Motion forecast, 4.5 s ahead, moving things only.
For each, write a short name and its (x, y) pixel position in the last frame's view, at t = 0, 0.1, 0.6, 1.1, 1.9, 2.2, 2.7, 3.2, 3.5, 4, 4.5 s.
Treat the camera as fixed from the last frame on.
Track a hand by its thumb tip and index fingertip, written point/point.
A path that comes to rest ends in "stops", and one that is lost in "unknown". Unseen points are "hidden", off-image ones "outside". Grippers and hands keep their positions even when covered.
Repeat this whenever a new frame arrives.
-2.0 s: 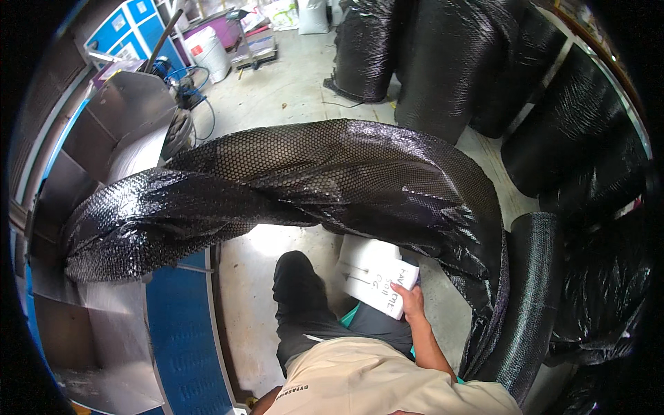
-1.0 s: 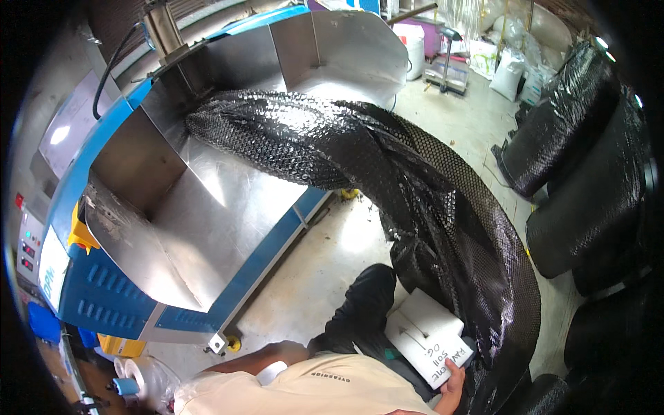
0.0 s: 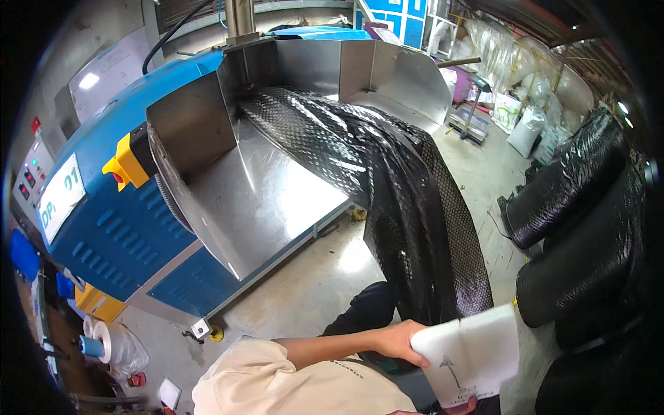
white foam block with handwriting: (467, 355) (465, 353) (419, 342) (430, 342) (441, 357) (504, 406) outside (448, 402) outside outside outside
long black bubble wrap sheet: (399, 197) (399, 197) (399, 197) (399, 197) (430, 281) (445, 305) (455, 323) (456, 323) (465, 328) (458, 346) (446, 360)
left hand: (427, 368)/(440, 350) (424, 367)/(436, 349) (370, 327)/(372, 327) (382, 368)/(394, 357) (407, 328)/(412, 312) (445, 336)/(445, 319) (456, 236)/(445, 229) (421, 209)/(424, 202) (414, 207)/(423, 197) (418, 184)/(411, 177) unknown
right hand: (473, 394)/(472, 377) (471, 394)/(470, 378) (430, 387)/(429, 379) (436, 387)/(435, 378) (446, 403)/(448, 397) outside outside (434, 414)/outside outside outside outside

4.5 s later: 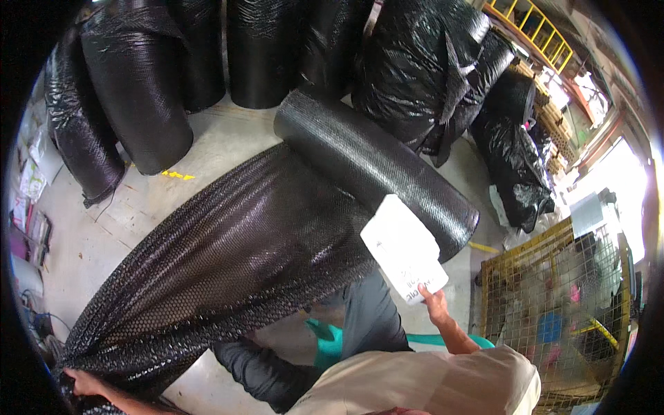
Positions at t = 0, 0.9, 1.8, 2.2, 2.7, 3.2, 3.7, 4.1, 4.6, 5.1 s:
white foam block with handwriting: (403, 248) (388, 244) (356, 223) (334, 246) (319, 241) (366, 208) (355, 162) (270, 180) (245, 126) (177, 149)
long black bubble wrap sheet: (193, 277) (225, 295) (225, 295) (225, 295) (126, 361) (61, 320) hidden hidden hidden hidden
right hand: (420, 287)/(420, 283) (397, 285)/(397, 280) (385, 265)/(383, 255) (374, 269)/(368, 262) (362, 264)/(358, 256) (380, 245)/(374, 237) (361, 211)/(353, 203) (307, 202)/(302, 198) (324, 157)/(314, 151) (273, 176)/(264, 146)

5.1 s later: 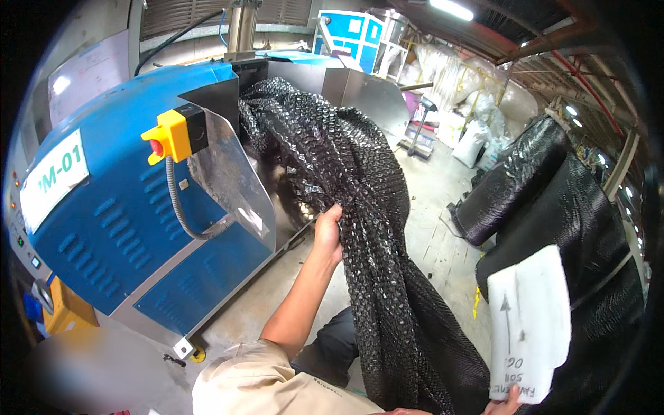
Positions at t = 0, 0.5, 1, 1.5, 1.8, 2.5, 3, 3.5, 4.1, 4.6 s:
white foam block with handwriting: (529, 323) (509, 215) (433, 136) (323, 99) (266, 110) (256, 103) (259, 91) (257, 94) (250, 90) (264, 96)
long black bubble wrap sheet: (365, 202) (363, 188) (364, 184) (357, 185) (321, 192) (306, 183) (308, 160) (313, 167) (302, 162) (314, 170)
left hand: (344, 206)/(358, 198) (351, 209)/(352, 197) (360, 211)/(359, 198) (360, 217)/(355, 208) (354, 234)/(349, 219) (352, 241)/(351, 230) (359, 235)/(338, 191) (352, 243)/(334, 197) stops
right hand: (511, 388)/(525, 377) (518, 289)/(534, 275) (496, 200)/(502, 160) (366, 116)/(356, 93) (292, 113)/(280, 103) (257, 119)/(256, 117) (273, 95)/(271, 87) (273, 99)/(270, 92) (262, 99)/(261, 92) (278, 106)/(275, 93)

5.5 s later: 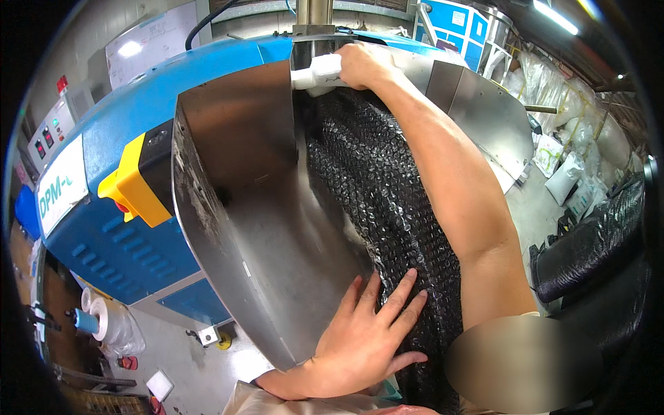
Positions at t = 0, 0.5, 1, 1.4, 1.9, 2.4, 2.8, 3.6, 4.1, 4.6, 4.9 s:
white foam block with handwriting: (322, 75) (322, 74) (327, 83) (340, 98) (345, 101) (355, 104) (337, 94) (329, 91) (334, 92) stops
long black bubble wrap sheet: (389, 207) (392, 208) (393, 211) (396, 221) (409, 227) (437, 248) (391, 217) (380, 213) stops
left hand: (422, 353)/(420, 293) (420, 349)/(415, 291) (420, 348)/(414, 292) (421, 345)/(414, 289) (421, 341)/(414, 286) (422, 340)/(414, 283) (425, 351)/(420, 293) stops
right hand: (351, 72)/(339, 64) (358, 70)/(335, 59) (359, 83)/(342, 77) (374, 118)/(351, 108) (382, 126)/(357, 116) (393, 115)/(368, 113) (363, 107)/(357, 108) (358, 111)/(350, 100) (366, 114)/(357, 105) stops

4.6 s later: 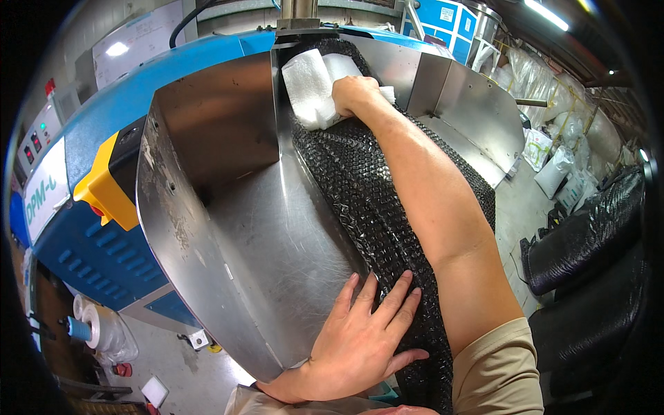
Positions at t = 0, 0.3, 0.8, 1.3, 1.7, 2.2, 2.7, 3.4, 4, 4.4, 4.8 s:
white foam block with handwriting: (322, 86) (321, 86) (321, 87) (321, 86) (320, 90) (367, 89) (517, 173) (525, 86) (312, 78) (315, 64) (294, 71)
long black bubble wrap sheet: (373, 213) (373, 213) (374, 215) (375, 216) (373, 218) (424, 238) (451, 299) (463, 323) (452, 282) (479, 273) (457, 249)
left hand: (423, 352)/(413, 292) (423, 352)/(414, 292) (423, 353)/(414, 293) (424, 354)/(415, 293) (424, 354)/(416, 294) (421, 334)/(405, 281) (429, 313)/(412, 276) (485, 92)/outside (326, 41)/(321, 40) (309, 66)/(312, 59) (332, 62)/(327, 61)
right hand: (354, 110)/(345, 102) (356, 111)/(345, 102) (356, 112)/(346, 104) (357, 112)/(346, 104) (357, 113)/(345, 105) (428, 116)/(407, 91) (569, 229)/(557, 200) (411, 413)/(458, 367) (473, 362)/(487, 346) (520, 336)/(533, 315) (500, 321)/(513, 299)

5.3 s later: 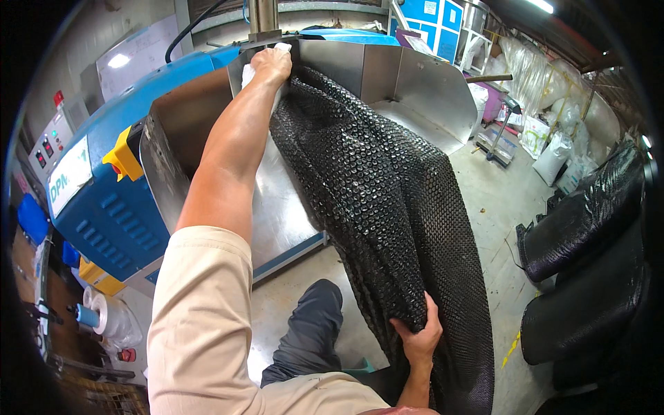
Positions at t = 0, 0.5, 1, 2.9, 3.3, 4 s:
white foam block with handwriting: (257, 73) (272, 80) (260, 65) (277, 81) (281, 85) (282, 88)
long black bubble wrap sheet: (384, 213) (384, 204) (382, 181) (382, 177) (390, 183) (389, 184)
left hand: (280, 59)/(278, 62) (302, 66)/(301, 67) (281, 62)/(279, 63) (316, 75)/(314, 78) (323, 81)/(322, 83) (325, 81)/(326, 83)
right hand: (393, 319)/(427, 292) (409, 322)/(428, 297) (453, 301)/(469, 281) (464, 290)/(471, 284) (464, 298)/(473, 287) (463, 300)/(472, 287)

